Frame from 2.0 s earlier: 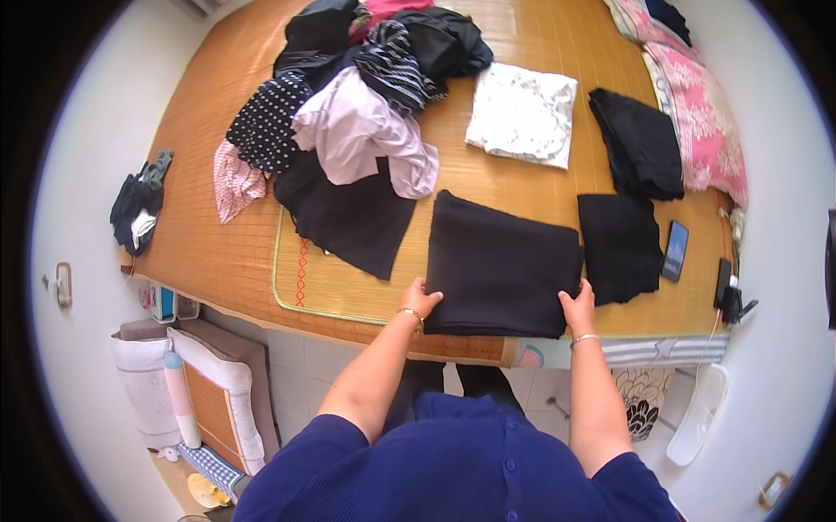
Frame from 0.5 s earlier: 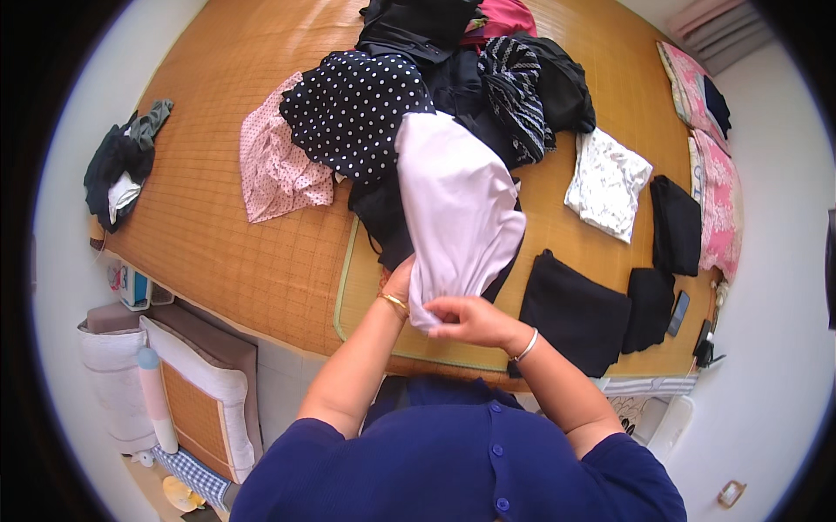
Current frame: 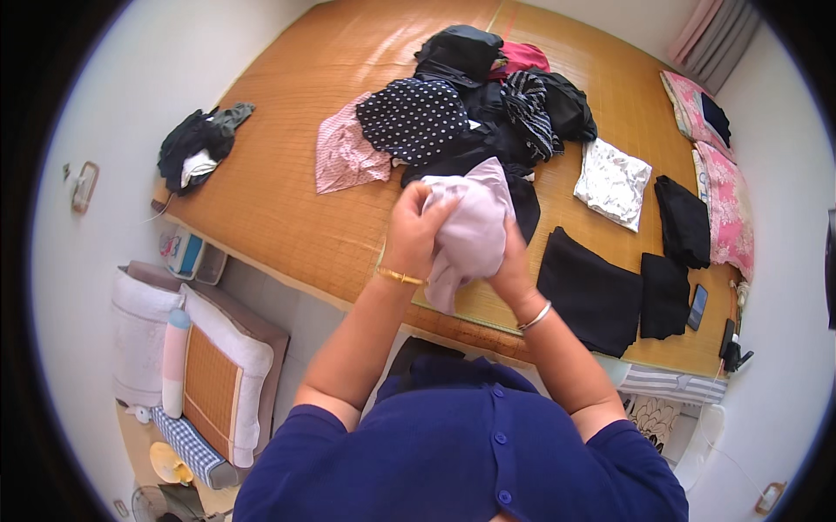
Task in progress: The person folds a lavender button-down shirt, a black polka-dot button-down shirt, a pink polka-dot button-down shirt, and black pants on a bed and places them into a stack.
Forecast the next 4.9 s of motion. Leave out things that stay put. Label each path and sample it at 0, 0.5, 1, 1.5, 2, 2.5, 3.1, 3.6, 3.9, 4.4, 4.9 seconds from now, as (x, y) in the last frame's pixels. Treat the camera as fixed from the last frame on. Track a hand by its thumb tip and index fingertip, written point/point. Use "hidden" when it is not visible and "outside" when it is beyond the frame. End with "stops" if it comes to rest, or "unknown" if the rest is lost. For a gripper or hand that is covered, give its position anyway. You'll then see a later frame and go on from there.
lavender shirt: (468, 228) (388, 229) (352, 281) (345, 127) (408, 182) (347, 179) (342, 185) (354, 189) (354, 167) (358, 155) (370, 150)
left hand: (450, 202)/(444, 195) (342, 260)/(321, 195) (284, 243)/(298, 230) (254, 31)/(253, 20) (353, 242)/(346, 237) (275, 172)/(274, 171) (301, 215)/(304, 209) (300, 178)/(302, 175) (294, 146)/(296, 143) (342, 104)/(346, 104) (319, 186)/(321, 180)
right hand: (466, 245)/(488, 206) (321, 119)/(308, 103) (217, 284)/(210, 319) (435, 70)/(452, 60) (429, 262)/(450, 256) (322, 273)/(329, 276) (375, 235)/(379, 236) (372, 226)/(374, 229) (439, 196)/(448, 192) (415, 124)/(419, 127) (373, 209)/(380, 204)

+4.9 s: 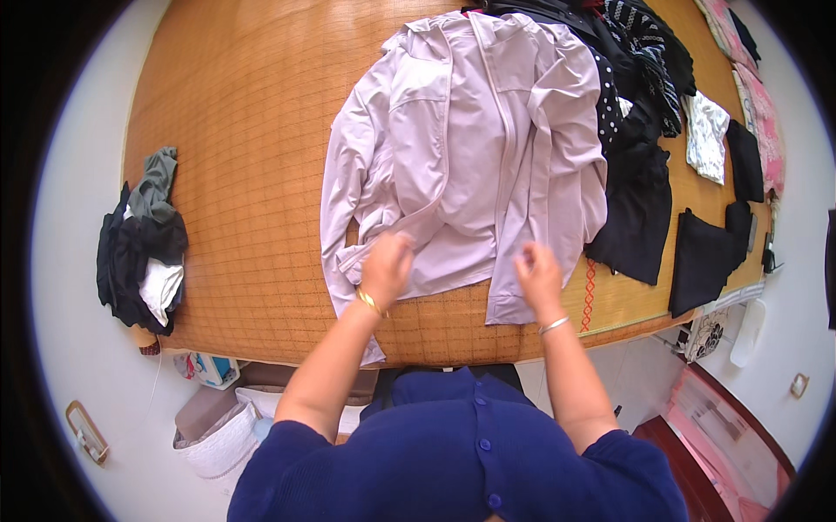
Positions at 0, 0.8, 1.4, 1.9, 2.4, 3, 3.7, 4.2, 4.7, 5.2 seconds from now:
lavender shirt: (468, 163) (479, 175) (457, 217) (448, 204) (445, 206) (456, 185) (452, 175) (454, 192) (456, 215) (465, 199)
left hand: (410, 253)/(409, 244) (430, 289)/(434, 284) (398, 318)/(401, 313) (336, 280)/(331, 264) (434, 339)/(438, 322) (391, 106)/(386, 104) (367, 263)/(356, 253) (332, 303)/(330, 303) (358, 295)/(352, 286) (493, 178)/(487, 175)
right hand: (519, 258)/(526, 248) (528, 290)/(533, 281) (523, 331)/(519, 325) (433, 231)/(440, 222) (496, 233)/(497, 219) (507, 84)/(515, 89) (474, 276)/(479, 256) (577, 295)/(579, 291) (567, 285)/(573, 275) (505, 297)/(515, 287)

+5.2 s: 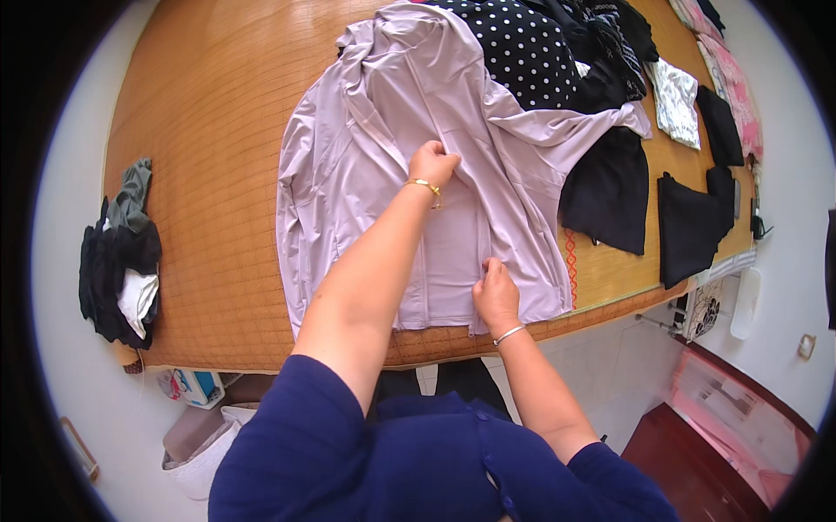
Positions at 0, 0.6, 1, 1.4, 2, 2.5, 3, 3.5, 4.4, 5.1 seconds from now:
lavender shirt: (425, 176) (442, 176) (462, 151) (500, 150) (543, 158) (493, 139) (388, 170) (351, 185) (248, 252) (417, 179)
left hand: (454, 155)/(447, 154) (464, 124)/(465, 105) (519, 115)/(521, 108) (547, 133)/(553, 117) (604, 117)/(603, 117) (501, 95)/(506, 82) (335, 171)/(340, 166) (345, 244)/(332, 219) (250, 204)/(224, 198) (392, 258)/(382, 246)
right hand: (480, 280)/(489, 267) (592, 184)/(591, 179) (632, 113)/(643, 116) (664, 133)/(664, 127) (695, 238)/(694, 216) (740, 230)/(738, 191) (413, 152)/(402, 125) (293, 310)/(293, 313) (130, 210)/(114, 211) (471, 191)/(473, 182)

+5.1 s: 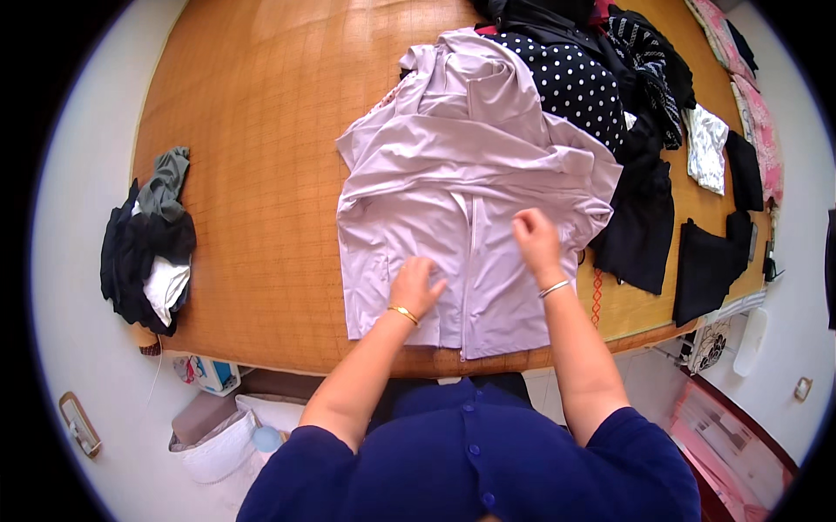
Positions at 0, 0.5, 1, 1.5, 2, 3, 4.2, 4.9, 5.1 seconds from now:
lavender shirt: (468, 209) (465, 215) (466, 205) (467, 192) (465, 191) (468, 197) (460, 290) (447, 291) (449, 292)
left hand: (435, 280)/(427, 268) (366, 310)/(354, 300) (366, 260)/(356, 241) (389, 121)/(384, 103) (407, 113)/(395, 114) (409, 121)/(401, 119) (352, 262)/(344, 254) (402, 311)/(392, 304) (379, 320)/(376, 315)
right hand: (516, 226)/(519, 217) (473, 286)/(479, 272) (573, 182)/(589, 173) (549, 132)/(556, 118) (519, 114)/(533, 118) (543, 145)/(548, 142) (577, 244)/(581, 238) (484, 300)/(485, 294) (535, 302)/(538, 293)

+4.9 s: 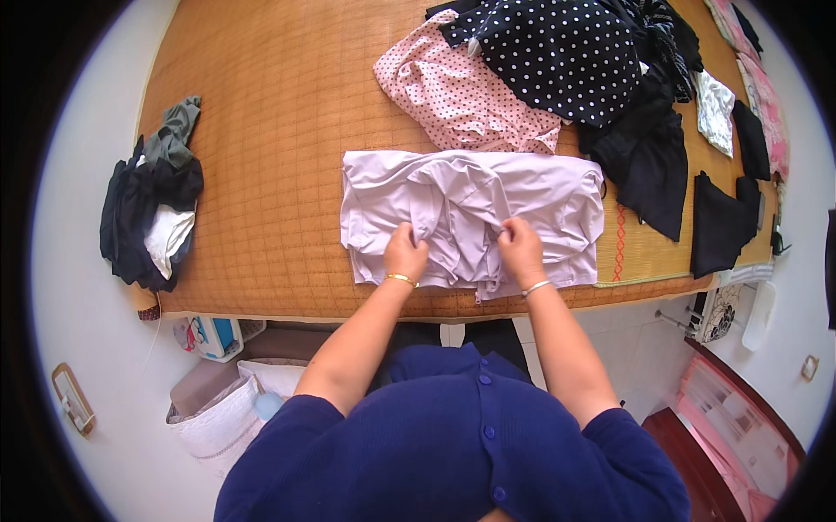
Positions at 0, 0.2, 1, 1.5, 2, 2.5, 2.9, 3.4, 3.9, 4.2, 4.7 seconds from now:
lavender shirt: (470, 222) (473, 222) (467, 218) (452, 213) (454, 222) (542, 218) (533, 215) (515, 229) (659, 289) (716, 332) (749, 324)
left hand: (422, 244)/(411, 237) (398, 253)/(394, 247) (365, 164)/(360, 157) (366, 203)/(330, 186) (399, 249)/(386, 252) (553, 282)/(548, 263) (488, 244)/(465, 235) (482, 263)/(481, 253) (665, 300)/(661, 278) (721, 326)/(718, 315) (754, 314)/(749, 313)
right hand: (508, 232)/(509, 226) (559, 236)/(562, 227) (579, 178)/(581, 166) (419, 158)/(409, 140) (367, 167)/(366, 155) (599, 197)/(598, 183) (569, 233)/(576, 228) (551, 251)/(542, 250) (692, 301)/(684, 289) (734, 339)/(732, 330) (757, 331)/(755, 326)

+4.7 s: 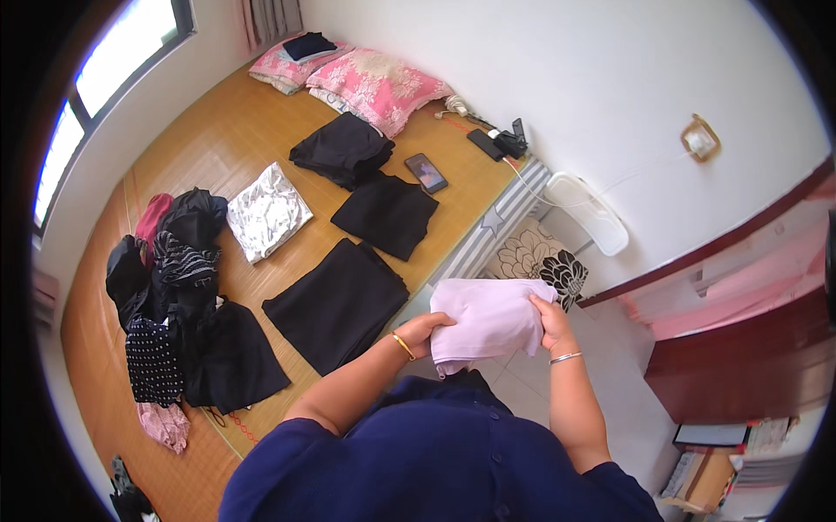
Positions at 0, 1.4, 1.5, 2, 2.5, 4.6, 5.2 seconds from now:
lavender shirt: (489, 320) (480, 193) (480, 193) (480, 193) (480, 193) (480, 193) hidden
black polka-dot shirt: (154, 361) (154, 361) (154, 361) (154, 361) (154, 361) (156, 439) (148, 494)
beige garment: hidden hidden hidden hidden hidden (170, 491) (152, 496)
left hand: (454, 321)/(465, 317) (351, 442)/(347, 435) (335, 456)/(331, 449) (250, 497)/(250, 491) (203, 462)/(204, 457) (147, 475)/(147, 468) (181, 473)/(153, 447)
right hand: (532, 295)/(524, 293) (329, 357)/(325, 352) (302, 376)/(299, 371) (216, 427)/(215, 424) (193, 393)/(180, 380) (133, 426)/(131, 421) unknown

